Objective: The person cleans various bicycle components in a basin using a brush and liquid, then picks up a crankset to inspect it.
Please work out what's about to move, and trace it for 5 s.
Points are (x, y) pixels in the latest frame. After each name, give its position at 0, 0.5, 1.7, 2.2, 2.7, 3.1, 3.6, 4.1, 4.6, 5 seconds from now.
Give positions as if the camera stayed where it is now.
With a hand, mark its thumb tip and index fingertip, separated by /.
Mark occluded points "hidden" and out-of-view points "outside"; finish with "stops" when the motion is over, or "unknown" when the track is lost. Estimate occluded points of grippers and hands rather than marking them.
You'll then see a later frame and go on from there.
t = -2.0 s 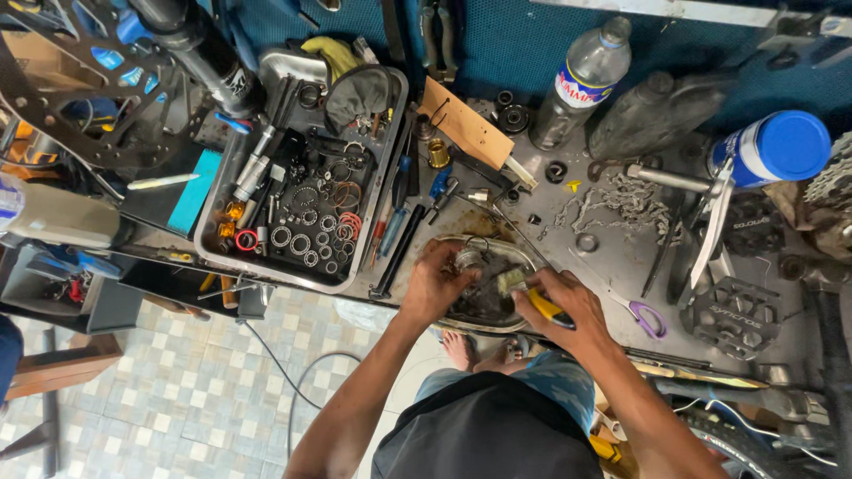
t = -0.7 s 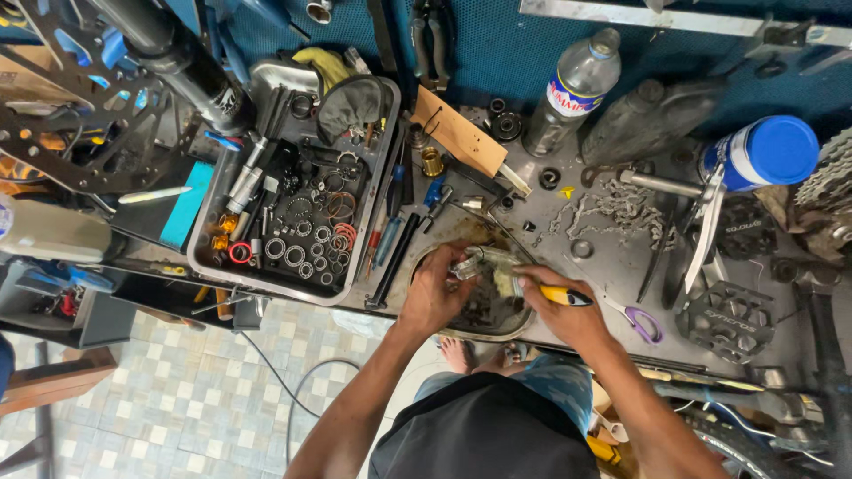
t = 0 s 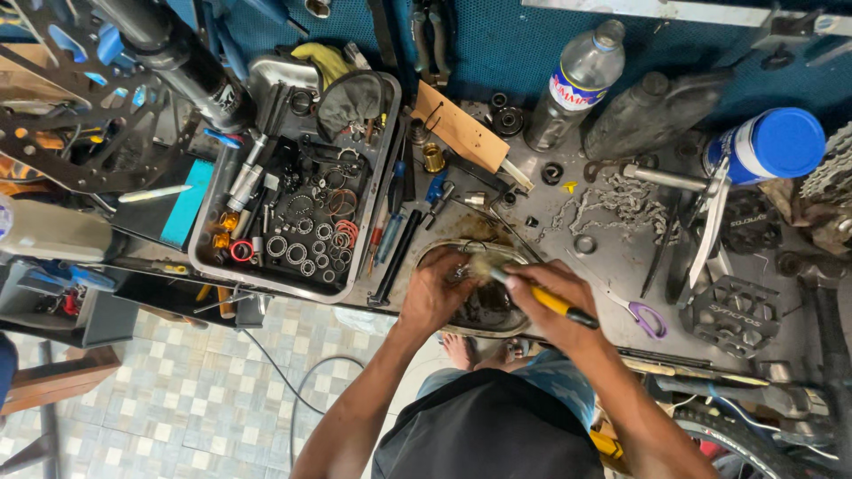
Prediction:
left hand: (480, 281)/(469, 256) (475, 283)/(469, 259) (472, 292)/(461, 264) (468, 291)/(455, 267) (471, 284)/(469, 262) (473, 280)/(471, 263) (472, 279)/(459, 258) (471, 285)/(460, 260) (473, 275)/(460, 246) (471, 282)/(468, 255)
right hand: (510, 282)/(510, 265) (517, 282)/(516, 267) (512, 275)/(513, 286) (516, 284)/(522, 286) (531, 276)/(524, 284) (533, 267)/(525, 284) (521, 296)/(525, 284) (521, 272)/(525, 266) (524, 294)/(527, 281) (510, 290)/(511, 280)

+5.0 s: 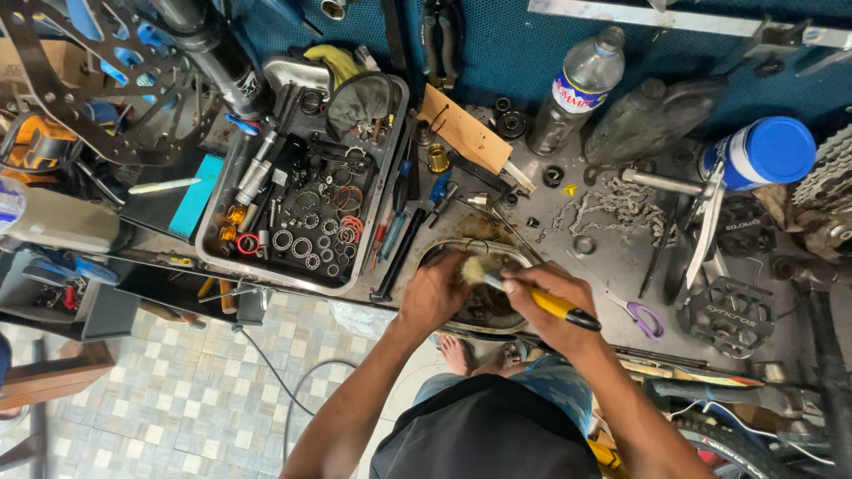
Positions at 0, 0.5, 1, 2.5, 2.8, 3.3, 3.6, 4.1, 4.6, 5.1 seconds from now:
right hand: (511, 286)/(512, 276) (506, 283)/(509, 274) (520, 281)/(525, 273) (513, 287)/(513, 273) (524, 274)/(528, 269) (520, 296)/(529, 286) (501, 289)/(502, 271) (515, 300)/(523, 288) (502, 289)/(503, 272) (514, 284)/(514, 269)

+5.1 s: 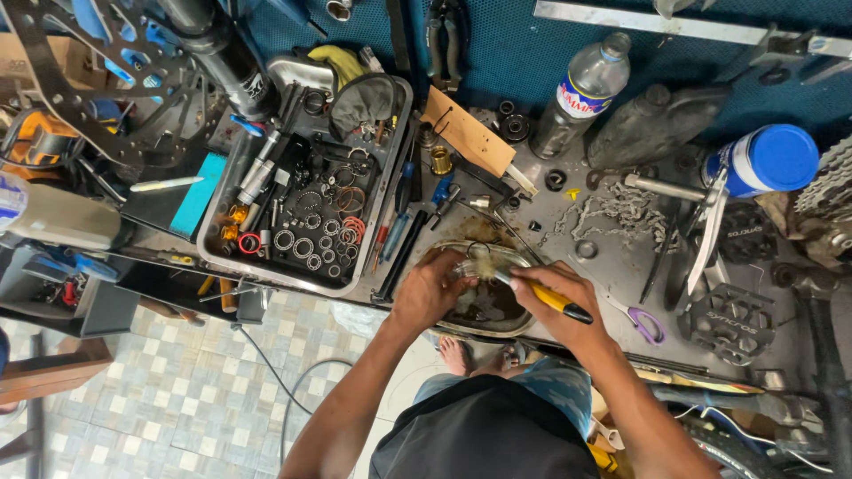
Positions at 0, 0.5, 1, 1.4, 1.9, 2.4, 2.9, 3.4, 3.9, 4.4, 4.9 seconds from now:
yellow-handled paintbrush: (532, 289) (518, 298) (510, 303) (530, 299) (533, 287) (542, 287) (533, 310) (520, 300) (538, 270) (523, 320) (534, 308)
silver cylindrical freehub body: (465, 269) (456, 275) (454, 275) (459, 267) (466, 272) (466, 263) (472, 268) (474, 271) (480, 266) (475, 255) (470, 267)
left hand: (474, 281)/(464, 257) (465, 285)/(458, 262) (463, 285)/(457, 258) (465, 281)/(454, 258) (476, 285)/(462, 263) (479, 274)/(460, 260) (463, 261)/(465, 256) (471, 265)/(480, 258) (482, 279)/(487, 249) (470, 276)/(473, 239) (459, 248)/(469, 268)
right hand: (516, 286)/(516, 270) (499, 300)/(497, 281) (494, 306)/(492, 288) (516, 301)/(519, 287) (513, 285)/(515, 269) (525, 286)/(527, 276) (518, 315)/(523, 298) (499, 301)/(499, 284) (533, 256)/(524, 263) (512, 326)/(510, 302) (524, 313)/(514, 291)

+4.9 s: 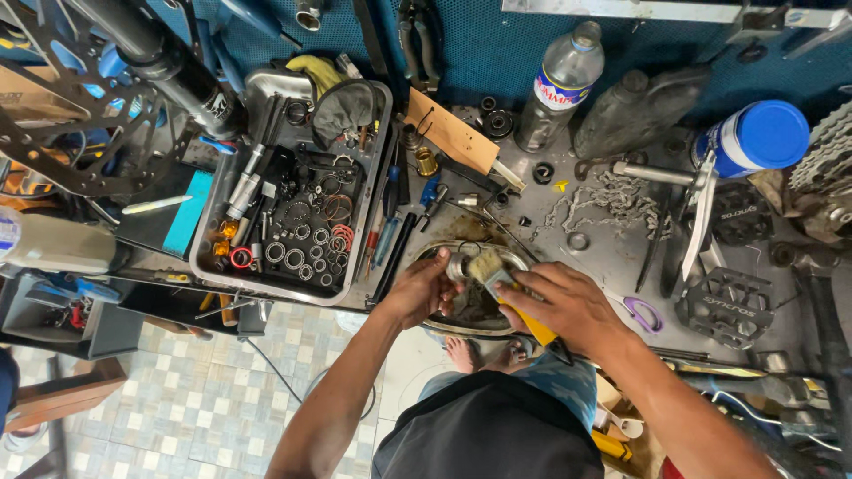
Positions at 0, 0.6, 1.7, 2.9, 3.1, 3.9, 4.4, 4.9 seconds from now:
yellow-handled paintbrush: (519, 305) (537, 265) (526, 309) (531, 302) (522, 293) (525, 281) (507, 302) (506, 289)
silver cylindrical freehub body: (458, 267) (481, 262) (451, 270) (461, 274) (456, 271) (454, 268) (442, 264) (440, 277)
left hand: (446, 249)/(457, 268) (478, 277)/(478, 246) (435, 254)/(458, 262) (467, 295)/(463, 248) (468, 292)/(461, 242) (458, 282)/(456, 251) (449, 281)/(441, 253) (446, 291)/(440, 259)
right hand: (510, 310)/(498, 289) (510, 266)/(511, 268) (517, 313)/(510, 289) (517, 300)/(519, 289) (503, 293)/(498, 279) (507, 271)/(507, 279) (492, 315)/(491, 286) (487, 289)/(490, 274)

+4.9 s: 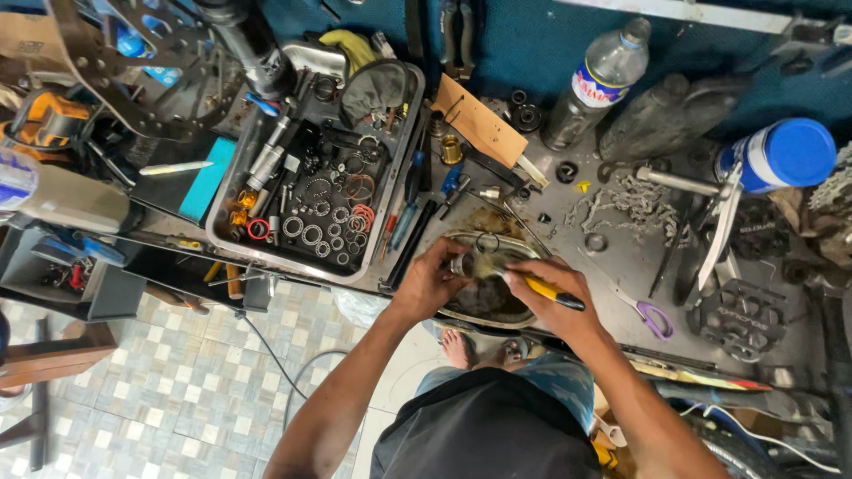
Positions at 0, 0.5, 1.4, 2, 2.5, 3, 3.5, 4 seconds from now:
yellow-handled paintbrush: (530, 282) (526, 286) (540, 293) (528, 277) (542, 262) (556, 236) (554, 270) (559, 267)
silver cylindrical freehub body: (461, 265) (460, 268) (468, 261) (467, 265) (474, 261) (491, 275) (507, 289) (508, 278)
left hand: (465, 279)/(462, 247) (470, 289)/(475, 252) (453, 241)/(468, 265) (462, 246)/(472, 255) (467, 245)/(477, 243) (520, 301)/(515, 284) (525, 299)/(499, 279) (516, 299)/(513, 275)
right hand: (510, 280)/(514, 265) (506, 293)/(504, 266) (525, 298)/(526, 280) (509, 271)/(511, 260) (518, 257)/(521, 251) (537, 241)/(538, 239) (535, 276)/(534, 267) (540, 274)/(540, 261)

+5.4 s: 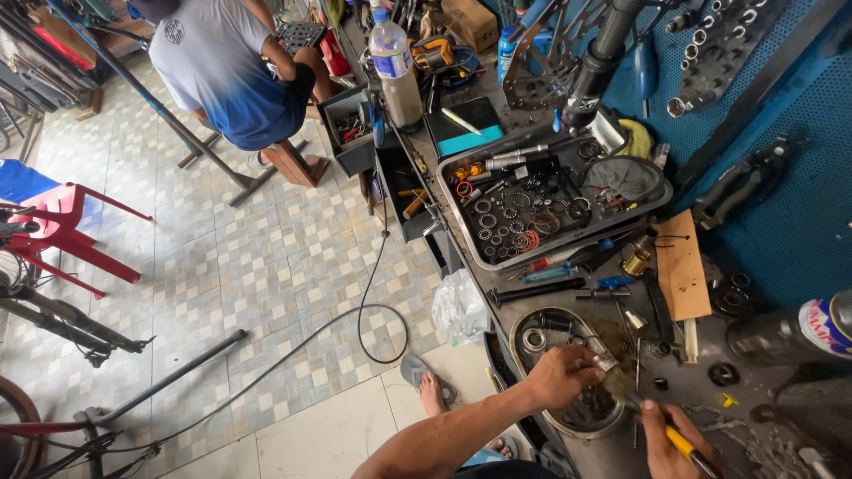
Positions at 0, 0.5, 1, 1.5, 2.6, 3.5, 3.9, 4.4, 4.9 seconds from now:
yellow-handled paintbrush: (666, 427) (669, 423) (674, 419) (670, 413) (636, 418) (644, 405) (643, 401) (649, 416) (646, 430)
silver cylindrical freehub body: (603, 363) (606, 360) (611, 358) (603, 350) (578, 362) (574, 361) (575, 354) (574, 346) (577, 404)
left hand: (600, 375)/(595, 371) (603, 369)/(598, 360) (606, 370)/(601, 362) (598, 363)/(591, 347) (571, 344)/(572, 369) (569, 339)/(574, 361) (575, 340)/(576, 342) (564, 327)/(573, 342) (562, 410)/(578, 402)
right hand: (652, 405)/(649, 410) (655, 395)/(646, 403) (659, 393)/(651, 399) (655, 387)/(644, 392) (621, 409)/(625, 392) (628, 387)/(630, 378) (633, 382)/(630, 388) (632, 400)/(630, 398) (631, 414)/(638, 404)

